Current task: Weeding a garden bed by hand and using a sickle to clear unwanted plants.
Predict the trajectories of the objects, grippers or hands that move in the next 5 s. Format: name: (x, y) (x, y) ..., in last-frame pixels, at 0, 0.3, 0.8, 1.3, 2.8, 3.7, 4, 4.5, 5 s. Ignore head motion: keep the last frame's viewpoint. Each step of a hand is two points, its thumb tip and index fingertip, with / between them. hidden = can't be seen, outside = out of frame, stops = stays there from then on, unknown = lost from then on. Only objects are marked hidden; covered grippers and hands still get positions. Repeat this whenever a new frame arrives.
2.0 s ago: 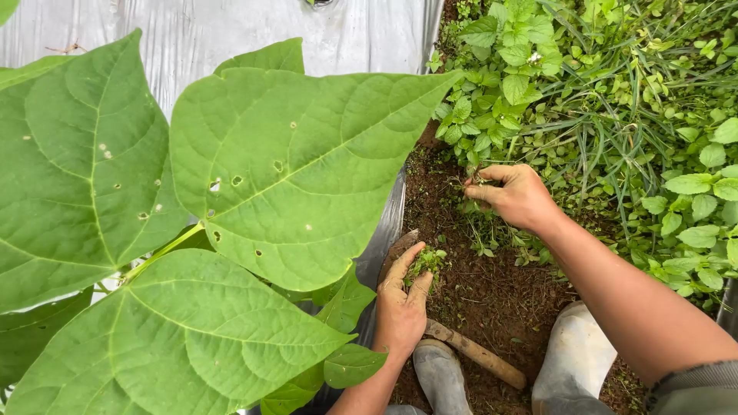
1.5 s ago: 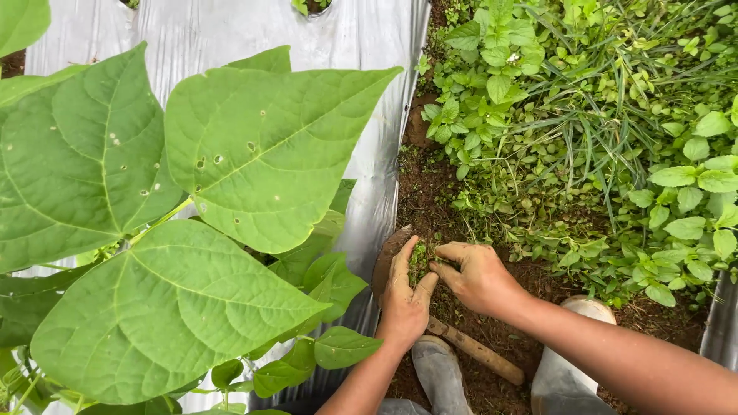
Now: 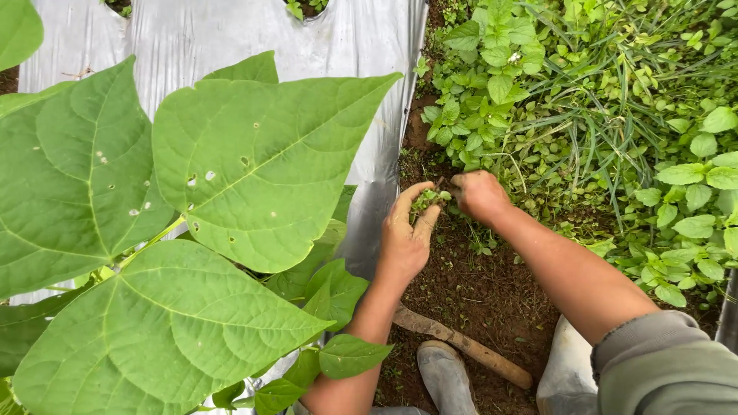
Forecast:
bunch of green weeds with roots: (429, 201) (420, 185) (416, 180) (415, 179) (418, 180) (446, 196) (435, 205) (427, 209) (425, 210)
left hand: (431, 206)/(426, 186) (426, 190)/(423, 168) (424, 186)/(425, 163) (423, 184)/(422, 161) (425, 183)/(423, 162) (456, 202)/(435, 179) (427, 200)/(402, 199) (422, 207)/(404, 187) (416, 212)/(404, 193)
right hand: (458, 192)/(454, 191) (471, 186)/(466, 185) (462, 199)/(460, 204) (472, 179)/(471, 175) (448, 224)/(449, 222) (466, 213)/(456, 208) (484, 199)/(482, 198) (448, 216)/(450, 202) (477, 194)/(468, 191)

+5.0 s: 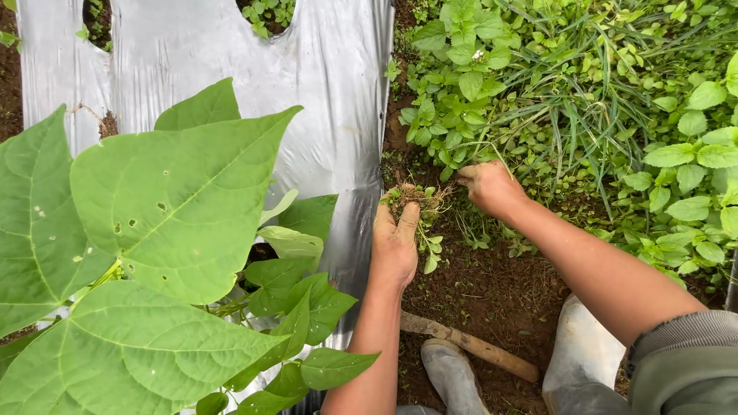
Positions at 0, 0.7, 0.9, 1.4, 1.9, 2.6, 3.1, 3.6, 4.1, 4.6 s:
bunch of green weeds with roots: (416, 210) (416, 210) (413, 210) (417, 210) (421, 209) (421, 208) (416, 208) (416, 208) (430, 199) (434, 204)
left hand: (407, 213)/(395, 194) (409, 208)/(397, 189) (402, 209)/(391, 191) (407, 209)/(397, 191) (410, 210)/(396, 191) (410, 207)/(398, 189) (404, 210)/(390, 192) (405, 209)/(389, 191) (419, 202)/(394, 200) (428, 205)/(419, 199)
right hand: (468, 190)/(460, 186) (462, 196)/(464, 202) (470, 175)/(467, 172) (453, 218)/(456, 217) (453, 226)/(453, 232) (460, 204)/(459, 208) (458, 202)/(462, 218) (463, 197)/(479, 198) (464, 199)/(459, 194) (457, 224)/(436, 211)

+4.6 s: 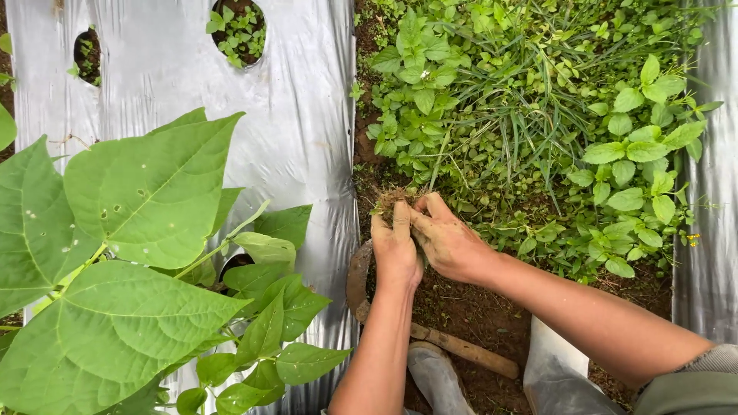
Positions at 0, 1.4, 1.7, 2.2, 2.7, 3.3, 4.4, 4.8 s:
bunch of green weeds with roots: (402, 210) (386, 225) (390, 225) (388, 226) (377, 225) (381, 223) (374, 221) (403, 220)
left hand: (398, 211)/(391, 207) (375, 222)/(354, 206) (378, 228)/(361, 213) (378, 225)/(358, 208) (368, 218)/(358, 206) (363, 221)/(354, 210) (358, 225)/(346, 214) (403, 218)/(377, 217)
right hand: (422, 226)/(404, 215) (443, 267)/(436, 267) (448, 241)/(440, 234) (451, 251)/(451, 252) (416, 240)/(421, 231) (432, 235)/(437, 219) (426, 213)/(427, 209) (426, 219)/(413, 209)

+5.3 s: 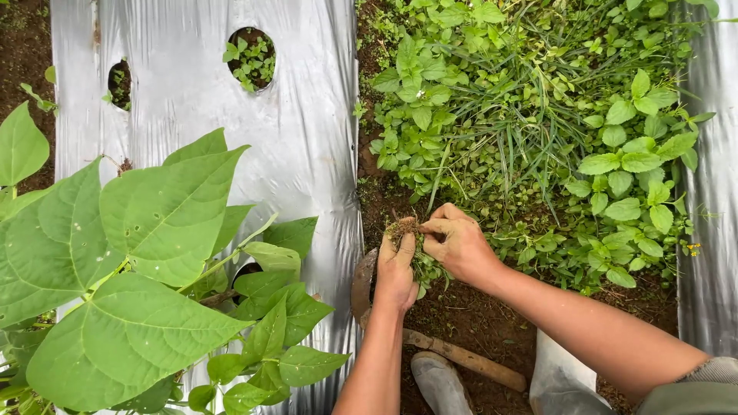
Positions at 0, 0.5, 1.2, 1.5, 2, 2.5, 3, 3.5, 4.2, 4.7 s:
bunch of green weeds with roots: (413, 239) (396, 250) stops
left hand: (409, 234)/(386, 235) (408, 245)/(379, 226) (412, 253)/(394, 229) (411, 251)/(383, 230) stops
right hand: (427, 239)/(421, 235) (469, 229)/(463, 226) (467, 216)/(454, 213) (477, 206)/(465, 205) (445, 232)/(446, 225) (458, 216)/(465, 220) (452, 210)/(456, 208) (462, 220)/(455, 218) (457, 218)/(455, 215) (449, 240)/(454, 238)

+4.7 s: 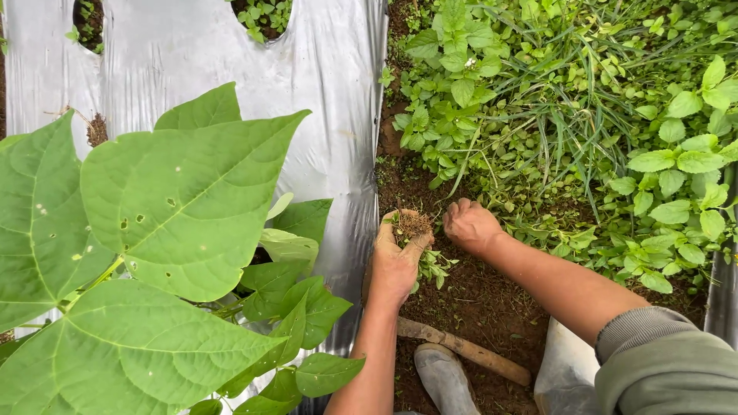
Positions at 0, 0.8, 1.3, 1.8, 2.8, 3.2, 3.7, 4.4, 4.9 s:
bunch of green weeds with roots: (419, 237) (437, 223) (422, 218) (422, 228) (444, 241) (463, 254) (435, 216) (455, 207) (449, 217)
left hand: (433, 233)/(400, 209) (433, 219)/(403, 214) (420, 221)/(397, 211) (409, 219)/(372, 212) (454, 243)/(437, 217) (458, 269)/(451, 245) (430, 225)/(413, 217) (446, 233)/(443, 214) (439, 228)/(429, 210)
right hand: (459, 225)/(463, 223) (453, 227)/(437, 223) (441, 243)/(429, 233) (461, 215)/(446, 204) (459, 220)/(458, 232) (466, 222)/(459, 227) (449, 234)/(437, 213) (454, 210)/(454, 216) (451, 217)/(443, 209)

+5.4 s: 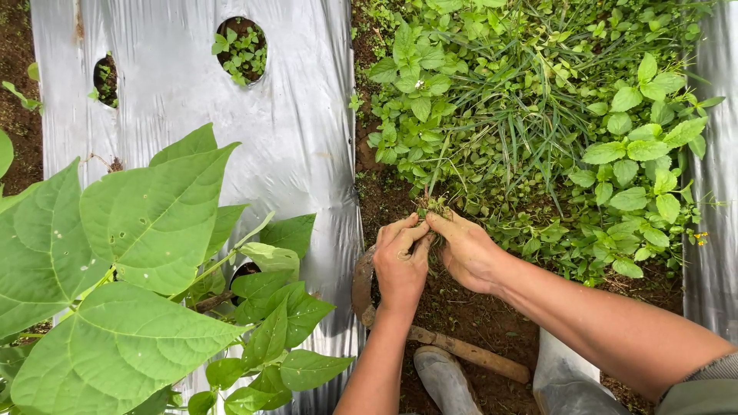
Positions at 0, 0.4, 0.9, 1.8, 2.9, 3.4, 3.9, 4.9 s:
bunch of green weeds with roots: (432, 219) (430, 217) (448, 217) outside hidden hidden hidden hidden
small leafy weed with roots: hidden hidden hidden hidden hidden (461, 196) (468, 203) (468, 217)
left hand: (429, 235)/(427, 224) (427, 231)/(411, 205) (441, 225)/(433, 193) (388, 253)/(415, 229) (397, 252)/(410, 241) (398, 252)/(409, 241) (405, 256)/(413, 246) (413, 258)/(418, 246)
right hand: (424, 214)/(424, 209) (428, 218)/(419, 212) (449, 213)/(432, 204) outside (456, 229)/(457, 231) (457, 199)/(465, 197) (475, 193)/(457, 185) (473, 213)/(465, 200)

